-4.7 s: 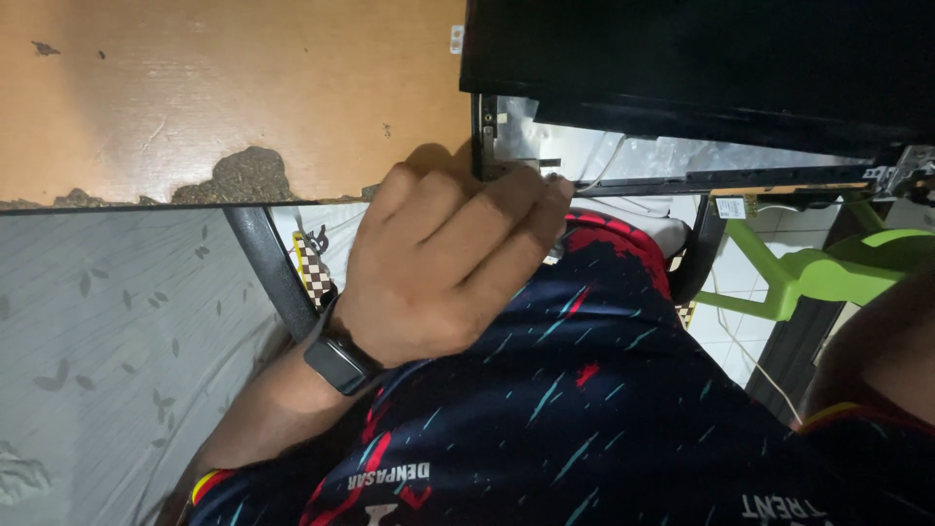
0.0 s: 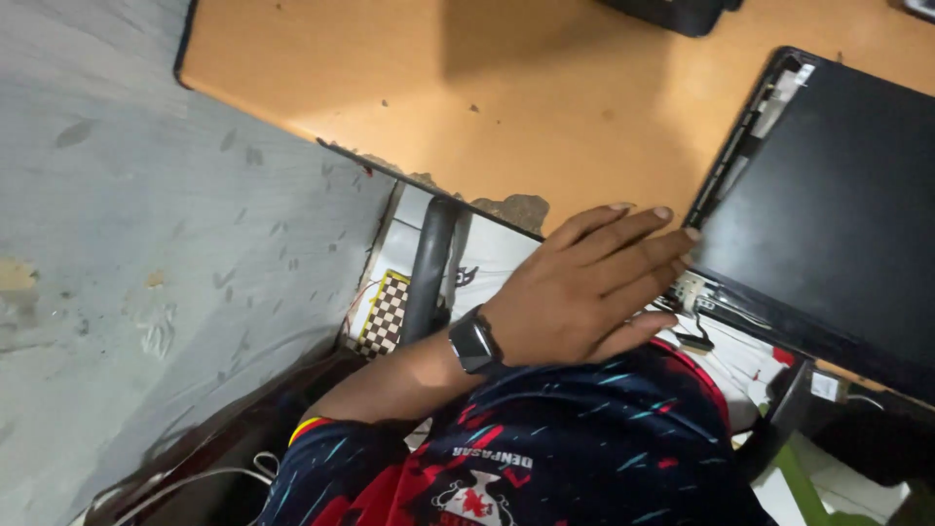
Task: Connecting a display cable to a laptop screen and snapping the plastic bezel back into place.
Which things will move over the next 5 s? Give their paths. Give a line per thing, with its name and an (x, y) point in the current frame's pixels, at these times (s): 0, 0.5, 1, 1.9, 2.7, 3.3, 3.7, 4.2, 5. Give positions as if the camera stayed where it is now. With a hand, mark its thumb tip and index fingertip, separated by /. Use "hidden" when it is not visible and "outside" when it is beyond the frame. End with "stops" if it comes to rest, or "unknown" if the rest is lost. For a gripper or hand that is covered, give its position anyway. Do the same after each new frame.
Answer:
left hand: (676, 318)/(688, 269) (667, 312)/(678, 259) (662, 312)/(673, 263) (679, 333)/(689, 255) (678, 306)/(699, 253) (672, 279)/(693, 253) (676, 281)/(696, 259) (673, 274)/(689, 245) (676, 275)/(697, 240)

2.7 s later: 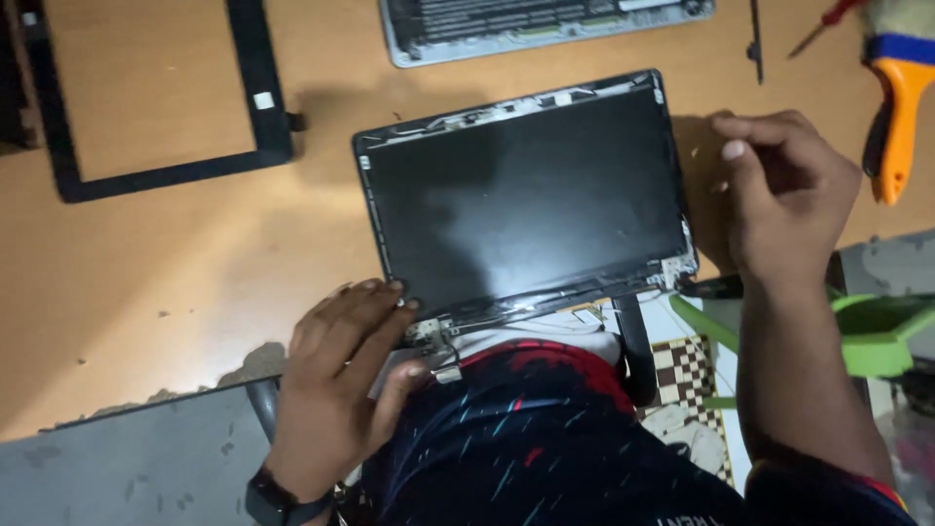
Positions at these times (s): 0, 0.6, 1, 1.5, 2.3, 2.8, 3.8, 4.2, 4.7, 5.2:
left hand: (421, 362)/(412, 310) (414, 337)/(417, 308) (406, 344)/(419, 313) (413, 333)/(411, 304) (418, 331)/(411, 298) (418, 329)/(409, 299) (419, 328)/(413, 296) (416, 324)/(412, 296) (425, 317)/(413, 269) (351, 303)/(382, 272)
right hand: (728, 135)/(721, 126) (677, 227)/(692, 200) (753, 173)/(746, 166) (748, 176)/(741, 167) (755, 175)/(746, 167) (758, 175)/(748, 166) (765, 171)/(755, 164) (779, 179)/(780, 168) (774, 191)/(763, 175) (761, 176)/(726, 149)

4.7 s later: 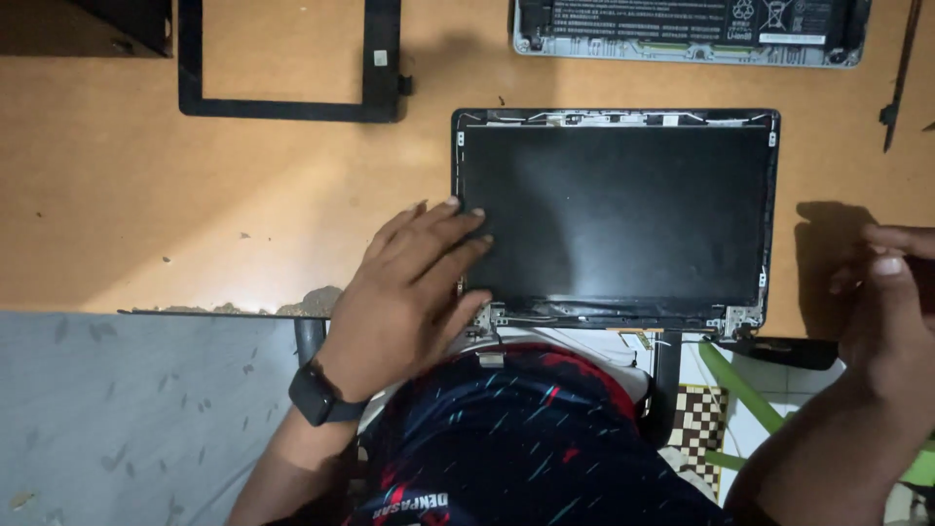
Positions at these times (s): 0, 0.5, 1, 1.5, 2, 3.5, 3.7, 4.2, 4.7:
black plastic Acer bezel: (289, 47) (289, 47) (289, 47) (289, 47) (293, 6) (322, 77) (353, 107) (381, 129) (360, 238)
left hand: (489, 292)/(489, 243) (427, 260)/(464, 238) (460, 277)/(472, 240) (418, 263)/(438, 234) (344, 128)/(358, 91) (275, 294)/(333, 274) (381, 340)/(378, 347) (492, 384)/(496, 378) outside/(580, 455)
right hand: (877, 256)/(870, 236) (871, 237)/(834, 200) (860, 228)/(864, 215) (838, 221)/(828, 210) (837, 231)/(839, 216) (863, 225)/(854, 211) (903, 223)/(905, 209) (598, 379)/(640, 351) (565, 360)/(597, 306)

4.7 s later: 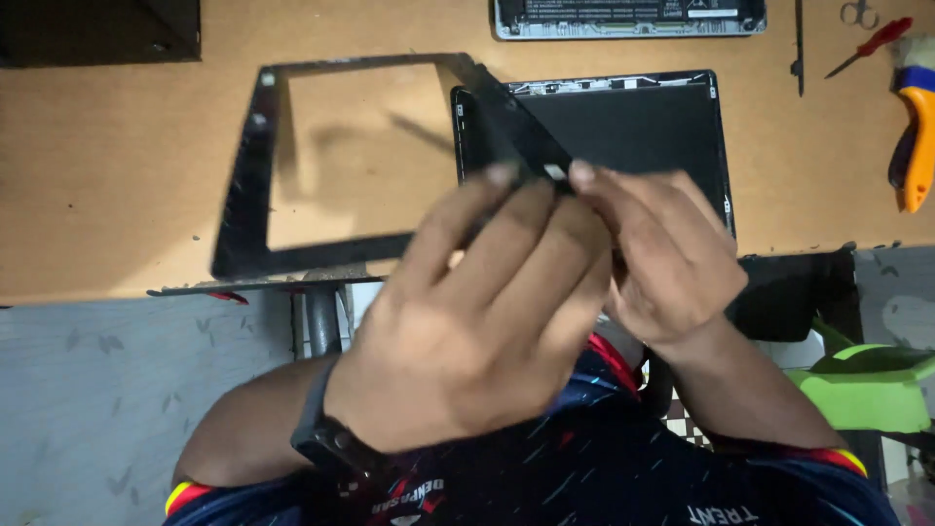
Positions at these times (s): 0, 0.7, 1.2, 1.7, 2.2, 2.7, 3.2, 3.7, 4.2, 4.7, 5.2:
black plastic Acer bezel: (387, 161) (633, 89) (628, 126) (594, 138) (587, 135) (588, 136) (585, 143) (580, 147) (598, 173) (605, 180) (571, 158)
left hand: (580, 265)/(594, 237) (423, 194)/(402, 125) (472, 220)/(467, 176) (469, 241)/(463, 196) (471, 236)/(465, 204) (465, 253)/(457, 209) (466, 261)/(455, 209) (466, 263)/(454, 211) (458, 264)/(447, 216) (458, 258)/(429, 263) (446, 272)/(447, 245)
right hand: (569, 223)/(588, 174) (826, 150)/(808, 171) (769, 198)/(789, 153) (733, 208)/(742, 172) (743, 208)/(748, 185) (736, 217)/(745, 215) (729, 235)/(744, 196) (727, 229)/(739, 216) (762, 264)/(753, 271) (771, 283)/(763, 280) (738, 259)/(746, 211)

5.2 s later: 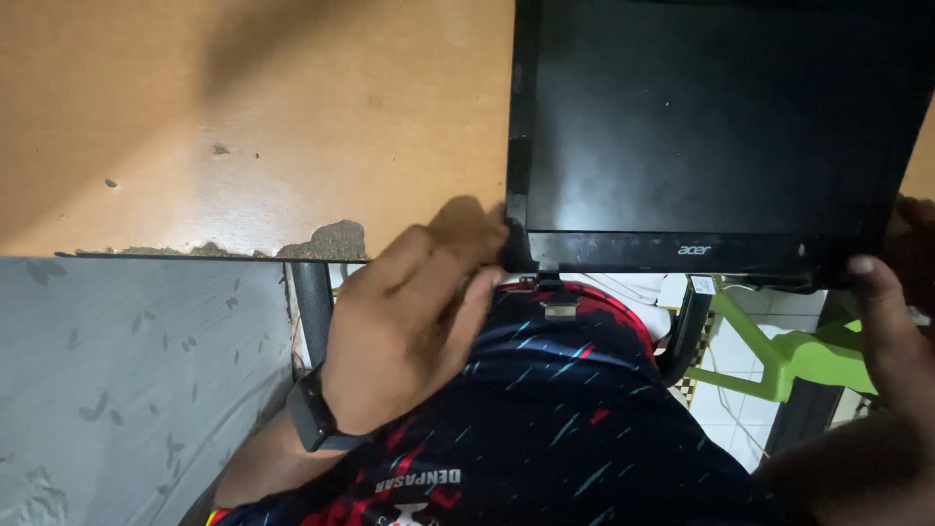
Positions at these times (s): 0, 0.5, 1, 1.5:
laptop screen in its lid: (709, 124) (718, 123) (698, 162) (678, 180)
black plastic Acer bezel: (709, 124) (716, 122) (694, 160) (674, 178)
left hand: (492, 278)/(498, 241) (490, 295)/(525, 260) (496, 331)/(520, 313) (486, 309)/(488, 318)
right hand: (849, 262)/(885, 202) (895, 279)/(884, 265) (866, 332)/(840, 302) (811, 309)/(795, 326)

